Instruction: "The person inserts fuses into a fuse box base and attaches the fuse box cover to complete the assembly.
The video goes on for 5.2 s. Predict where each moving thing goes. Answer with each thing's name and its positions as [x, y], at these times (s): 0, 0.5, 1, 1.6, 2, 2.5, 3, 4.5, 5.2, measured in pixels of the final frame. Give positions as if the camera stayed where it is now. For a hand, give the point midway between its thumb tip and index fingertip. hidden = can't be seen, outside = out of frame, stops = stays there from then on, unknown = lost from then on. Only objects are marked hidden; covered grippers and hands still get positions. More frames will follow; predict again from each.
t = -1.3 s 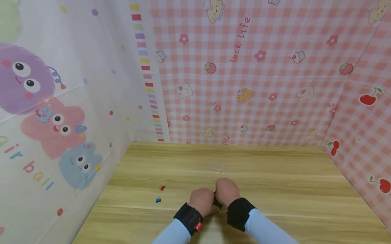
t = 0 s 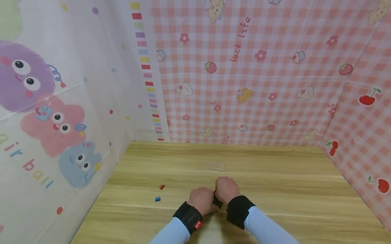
left hand: [212, 202] [212, 203] [212, 203] [212, 202] [212, 203] [211, 203] [202, 197] [165, 179] [164, 181]
right hand: [216, 189] [217, 190] [216, 190] [217, 190] [217, 191] [216, 191] [222, 186] [228, 192] [229, 194]

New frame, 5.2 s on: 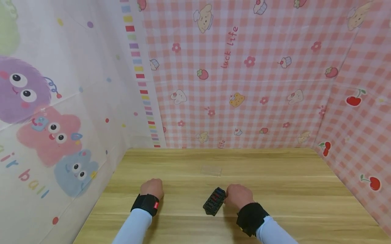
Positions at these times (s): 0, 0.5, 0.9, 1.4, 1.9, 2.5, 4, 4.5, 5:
left hand: [160, 187] [160, 185] [161, 185] [159, 187] [162, 185] [160, 185] [161, 185] [163, 185] [169, 183]

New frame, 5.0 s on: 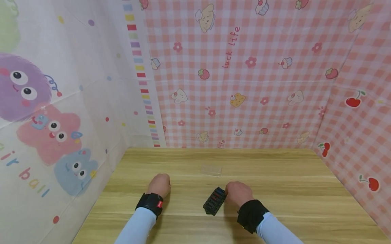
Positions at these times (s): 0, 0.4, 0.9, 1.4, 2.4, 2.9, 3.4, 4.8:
red blade fuse: hidden [176, 185] [184, 187] [193, 190] [210, 197] [213, 199] hidden hidden
left hand: [169, 183] [176, 182] [184, 184] [191, 187] [207, 194] [211, 196] stops
right hand: [225, 194] [224, 193] [221, 192] [218, 190] stops

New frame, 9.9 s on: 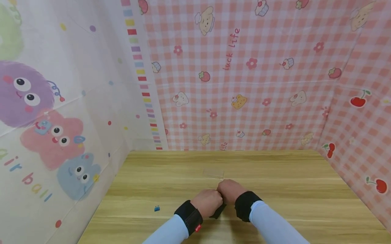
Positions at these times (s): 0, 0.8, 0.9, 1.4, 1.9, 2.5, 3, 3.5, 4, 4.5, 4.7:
left hand: [214, 201] [213, 201] [213, 202] [213, 202] [212, 201] [199, 195] [188, 194] [176, 193] [164, 194] [162, 202] [161, 201]
right hand: [219, 194] [220, 195] [220, 195] [220, 194] [219, 192] [224, 192] [229, 193] stops

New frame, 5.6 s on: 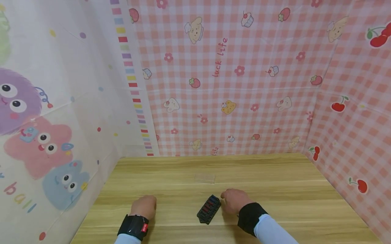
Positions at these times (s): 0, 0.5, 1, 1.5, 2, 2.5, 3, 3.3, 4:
left hand: [153, 204] [151, 203] [152, 204] [151, 202] [153, 203] [153, 203] [153, 201] [155, 202] [167, 198]

